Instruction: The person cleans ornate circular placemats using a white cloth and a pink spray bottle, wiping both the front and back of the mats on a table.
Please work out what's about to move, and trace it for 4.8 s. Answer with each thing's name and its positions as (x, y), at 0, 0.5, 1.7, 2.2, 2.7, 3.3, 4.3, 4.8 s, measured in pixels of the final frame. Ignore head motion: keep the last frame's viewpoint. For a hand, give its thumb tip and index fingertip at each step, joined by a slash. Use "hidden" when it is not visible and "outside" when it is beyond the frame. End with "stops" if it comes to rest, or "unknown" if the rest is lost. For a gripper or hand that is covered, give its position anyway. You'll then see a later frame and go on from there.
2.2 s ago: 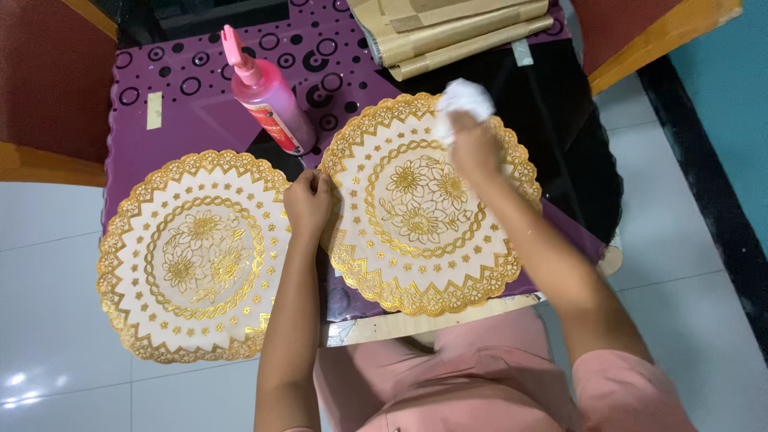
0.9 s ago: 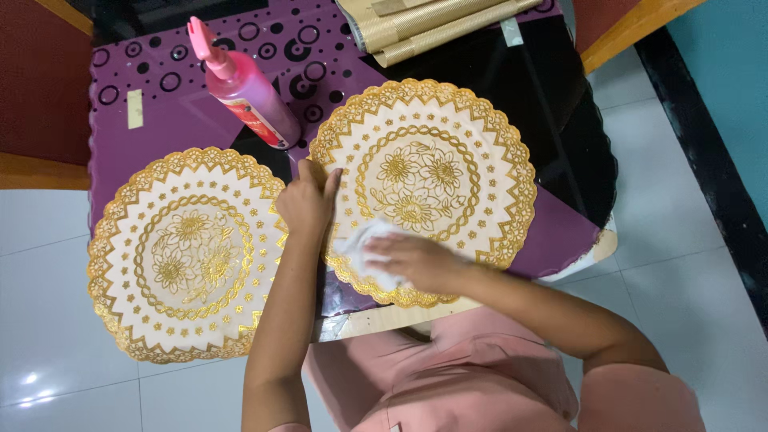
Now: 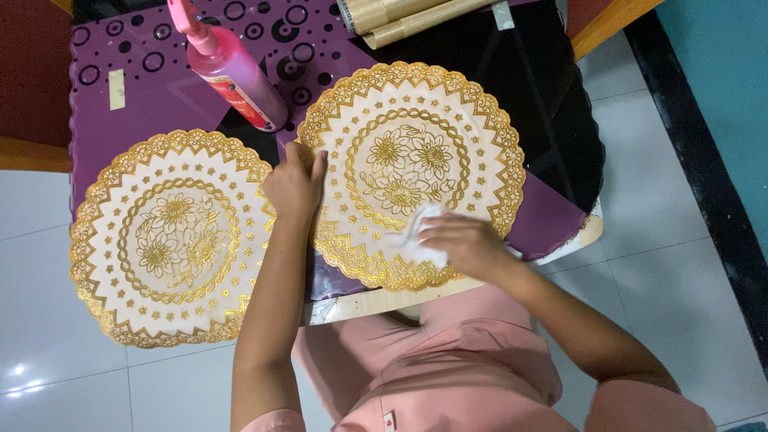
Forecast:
white cloth: (422, 235) (370, 245) (444, 232) (427, 197) (407, 195) (537, 120) (588, 138) (588, 138)
round white and gold placemat: (408, 174) (405, 172) (406, 172) (408, 170) (407, 175) (408, 173) (403, 182) (438, 126)
left hand: (324, 153)/(299, 156) (321, 152)/(297, 155) (321, 152)/(300, 155) (321, 152)/(300, 155) (321, 154)/(301, 157) (316, 149)/(305, 154) (297, 153)/(298, 149) (284, 172)/(274, 166)
right hand: (441, 240)/(421, 246) (387, 258)/(362, 250) (451, 201)/(443, 212) (422, 193)/(409, 182) (405, 188)/(400, 171) (527, 125)/(512, 106) (461, 104)/(458, 90) (561, 132)/(567, 121)

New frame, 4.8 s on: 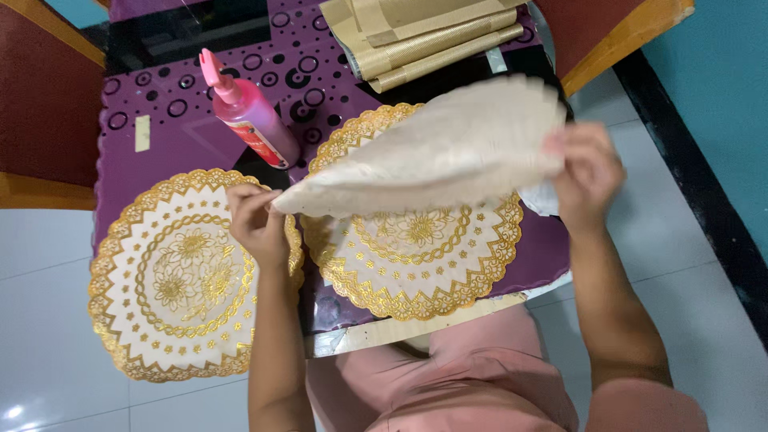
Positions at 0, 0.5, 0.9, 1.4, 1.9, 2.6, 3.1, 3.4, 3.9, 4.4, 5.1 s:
white cloth: (540, 198) (540, 198) (540, 198) (540, 198) (540, 198) (540, 155) (434, 192) (338, 221) (352, 163) (341, 169) (355, 150)
round white and gold placemat: (432, 156) (421, 215) (426, 217) (420, 215) (395, 195) (419, 199) (423, 203) stops
left hand: (285, 200)/(276, 194) (310, 267)/(315, 257) (333, 200)/(323, 191) (331, 198)/(336, 172) (298, 177)/(288, 153) (330, 201)/(324, 180) (337, 216)/(323, 197) (322, 226)/(323, 206) (341, 211)/(328, 192) (350, 212)/(331, 182) (349, 214)/(331, 184)
right hand: (548, 161)/(553, 151) (536, 252)/(534, 245) (537, 227)/(553, 217) (551, 234)/(517, 214) (489, 220)/(499, 181) (529, 163)/(538, 140) (440, 186)/(435, 150) (344, 222)/(329, 213) (373, 174)/(371, 157) (366, 182)/(367, 181) (381, 151)/(384, 154)

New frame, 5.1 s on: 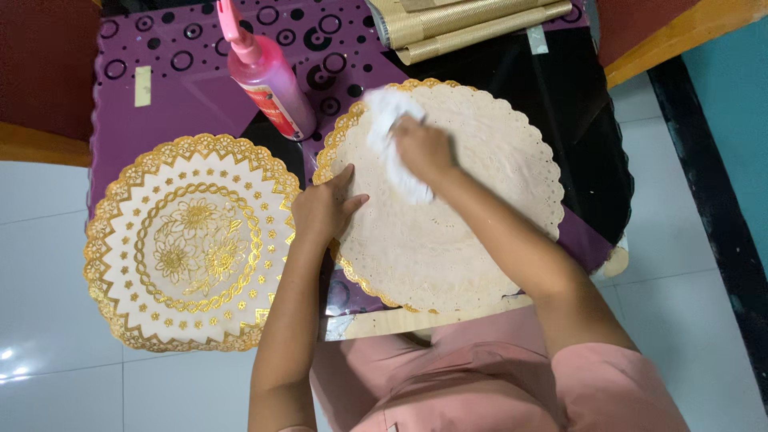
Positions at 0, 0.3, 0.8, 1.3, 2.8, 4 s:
white cloth: (394, 138) (396, 141) (411, 121) (394, 132) (387, 145) (374, 172)
right hand: (402, 136)/(404, 139) (397, 140)/(392, 140) (414, 126)/(411, 123) (394, 130)/(393, 128) (386, 141)/(390, 137) (369, 174)/(370, 171)

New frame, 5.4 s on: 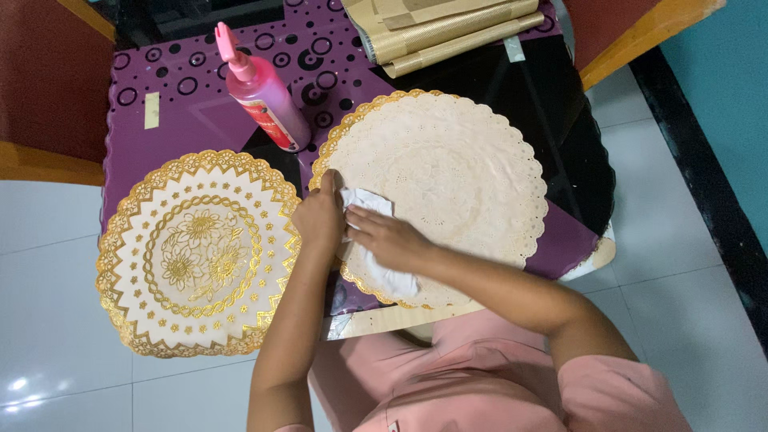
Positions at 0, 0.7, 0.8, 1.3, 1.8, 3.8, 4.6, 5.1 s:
white cloth: (374, 238) (395, 262) (393, 267) (526, 215) (487, 238) (411, 254) (411, 236) (456, 127)
left hand: (336, 190)/(332, 174) (342, 185)/(327, 164) (345, 185)/(328, 165) (342, 184)/(327, 165) (340, 182)/(328, 166) (328, 185)/(324, 160) (329, 185)/(327, 163) (326, 190)/(325, 166)
right hand: (381, 226)/(352, 216) (397, 238)/(373, 225) (389, 258)/(366, 246) (521, 196)/(510, 179) (480, 221)/(464, 207) (404, 235)/(394, 232) (409, 215)/(384, 207) (468, 132)/(450, 109)

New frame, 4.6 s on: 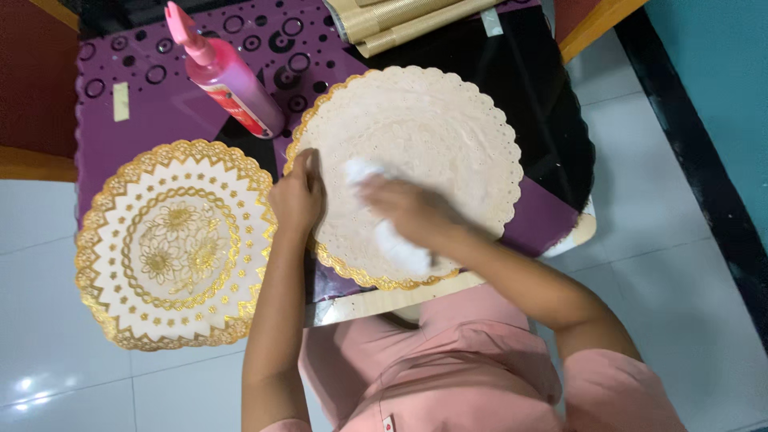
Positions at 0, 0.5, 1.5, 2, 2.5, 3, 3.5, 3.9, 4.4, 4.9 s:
white cloth: (384, 218) (436, 110) (534, 178) (556, 207) (556, 207) (556, 207) (531, 176) (532, 177) (372, 245) (391, 141)
round white and gold placemat: (407, 174) (403, 178) (398, 180) (405, 177) (383, 177) (399, 210) (397, 211) (398, 207) stops
left hand: (312, 176)/(309, 152) (309, 181)/(307, 156) (289, 186)/(307, 170) (303, 180)/(313, 162) (295, 172)/(281, 170) (291, 165)/(290, 166) (301, 170)/(292, 172) (305, 160)/(301, 163) (312, 169)/(292, 162) (305, 181)/(306, 155)
right hand: (393, 203)/(368, 195) (453, 117)/(433, 94) (522, 197)/(505, 172) (433, 287)/(430, 258) (471, 240)/(459, 231) (496, 72)/(495, 59) (527, 153)/(542, 131) (543, 172)/(529, 157) (382, 242)/(367, 242) (392, 133)/(389, 124)

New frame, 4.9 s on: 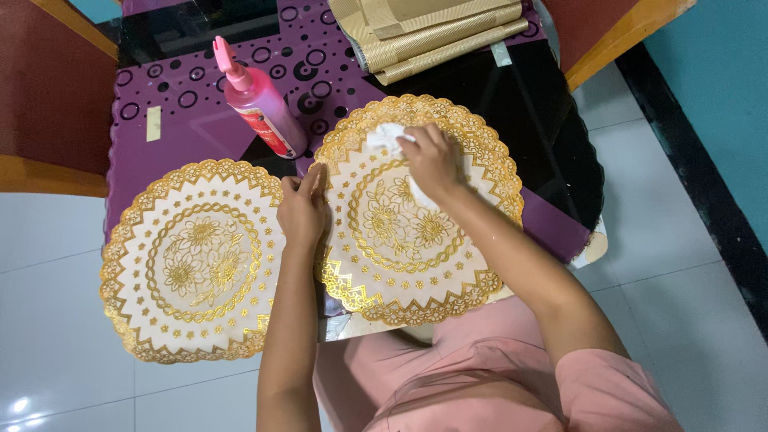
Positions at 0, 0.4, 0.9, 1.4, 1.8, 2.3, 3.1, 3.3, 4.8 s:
white cloth: (402, 156) (370, 185) (511, 133) (521, 153) stops
round white and gold placemat: (409, 218) (405, 215) (408, 213) (405, 213) (400, 224) (283, 259) (223, 261) stops
left hand: (316, 194)/(318, 169) (314, 188)/(321, 177) (312, 186)/(310, 177) (327, 194)/(319, 174) (315, 202)/(310, 188) (183, 241)/(181, 227) (130, 241)/(128, 232) (133, 239)/(129, 232) (126, 236)/(128, 229)
right hand: (401, 149)/(399, 141) (364, 189)/(360, 188) (517, 138)/(505, 134) (487, 190)/(508, 175) (485, 199)/(501, 187) (382, 238)/(383, 225) (326, 247)/(321, 236) (324, 251)/(318, 240) (322, 269)/(315, 255)

